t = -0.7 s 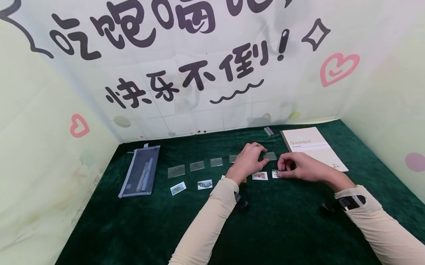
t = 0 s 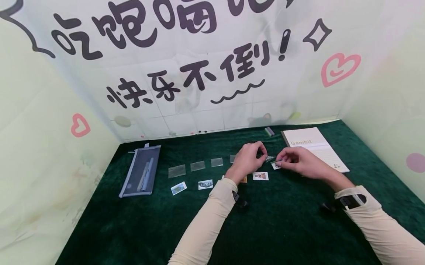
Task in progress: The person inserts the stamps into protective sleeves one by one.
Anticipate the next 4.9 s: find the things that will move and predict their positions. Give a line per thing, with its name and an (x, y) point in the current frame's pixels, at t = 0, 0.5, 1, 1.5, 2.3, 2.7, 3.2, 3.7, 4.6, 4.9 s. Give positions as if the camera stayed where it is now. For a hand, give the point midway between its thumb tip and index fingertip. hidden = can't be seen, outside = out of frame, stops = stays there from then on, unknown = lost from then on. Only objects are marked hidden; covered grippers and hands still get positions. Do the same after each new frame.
white and green panda stamp: (276, 165) (272, 159) (257, 161) (248, 171) (249, 174) (248, 176) (246, 180) (246, 181) (243, 187) (243, 187)
clear plastic sleeve: (270, 158) (271, 152) (252, 159) (240, 174) (240, 178) (240, 178) (240, 181) (240, 182) (240, 188) (240, 187)
left hand: (268, 155) (268, 149) (244, 161) (236, 177) (235, 179) (235, 180) (236, 180) (237, 180) (240, 184) (240, 183)
right hand: (279, 163) (275, 158) (262, 161) (252, 174) (252, 177) (252, 178) (251, 182) (251, 184) (249, 188) (249, 184)

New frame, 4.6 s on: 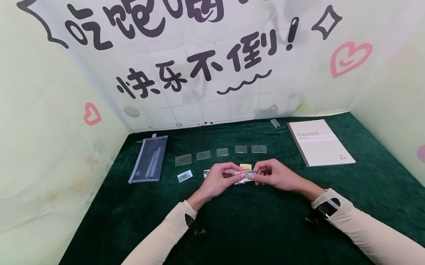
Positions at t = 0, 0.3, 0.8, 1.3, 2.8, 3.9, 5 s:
white and green panda stamp: (248, 177) (248, 176) (246, 177) (244, 179) (246, 177) (270, 160) (283, 164)
clear plastic sleeve: (245, 177) (245, 177) (244, 178) (243, 179) (245, 177) (270, 160) (282, 164)
left hand: (245, 174) (245, 173) (245, 173) (246, 174) (246, 173) (268, 156) (280, 159)
right hand: (254, 178) (254, 174) (253, 176) (253, 180) (253, 178) (275, 157) (284, 160)

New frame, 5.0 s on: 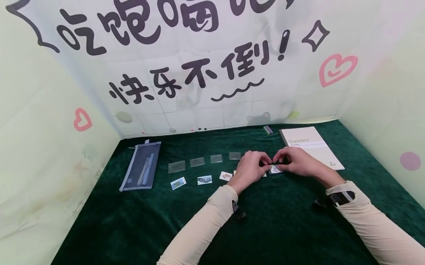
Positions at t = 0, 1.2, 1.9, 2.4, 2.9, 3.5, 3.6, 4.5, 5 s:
white stamp with red figure: hidden (257, 172) (253, 169) (243, 174) (243, 176) (244, 172) (244, 172) (241, 179) (242, 180)
clear plastic sleeve: hidden (254, 156) (242, 155) (237, 174) (233, 177) stops
left hand: (273, 164) (253, 154) (240, 153) (230, 171) (230, 175) (232, 176) stops
right hand: (277, 165) (260, 172) (254, 171) (245, 175) (244, 177) (247, 169) (247, 169) (243, 180) (243, 180)

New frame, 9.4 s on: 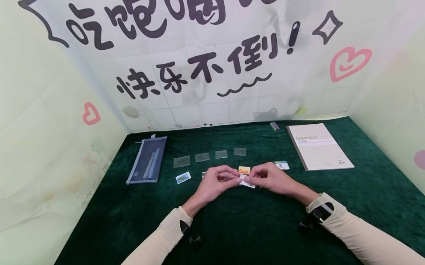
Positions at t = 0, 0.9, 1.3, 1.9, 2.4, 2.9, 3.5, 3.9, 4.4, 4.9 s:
clear plastic sleeve: (240, 179) (239, 175) (239, 176) (239, 177) (239, 177) (240, 180) (240, 179) (240, 179) (242, 182) (250, 176)
left hand: (241, 178) (237, 173) (239, 175) (239, 174) (239, 174) (240, 175) (241, 176) (240, 176) (242, 180) (250, 173)
right hand: (250, 182) (249, 175) (248, 177) (248, 178) (249, 178) (249, 180) (248, 181) (248, 181) (248, 179) (252, 171)

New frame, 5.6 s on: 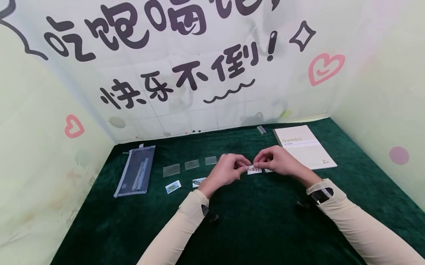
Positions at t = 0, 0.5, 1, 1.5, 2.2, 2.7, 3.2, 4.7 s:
orange stamp: (233, 174) (233, 174) (233, 174) (234, 174) (231, 169) (226, 169) stops
clear plastic sleeve: (228, 156) (228, 156) (229, 157) (229, 157) (228, 157) (212, 161) (218, 172) (218, 171)
left hand: (251, 167) (251, 169) (237, 157) (231, 156) (231, 155) (218, 164) (218, 170) (217, 169)
right hand: (256, 165) (256, 168) (244, 173) (235, 175) (233, 169) (229, 167) stops

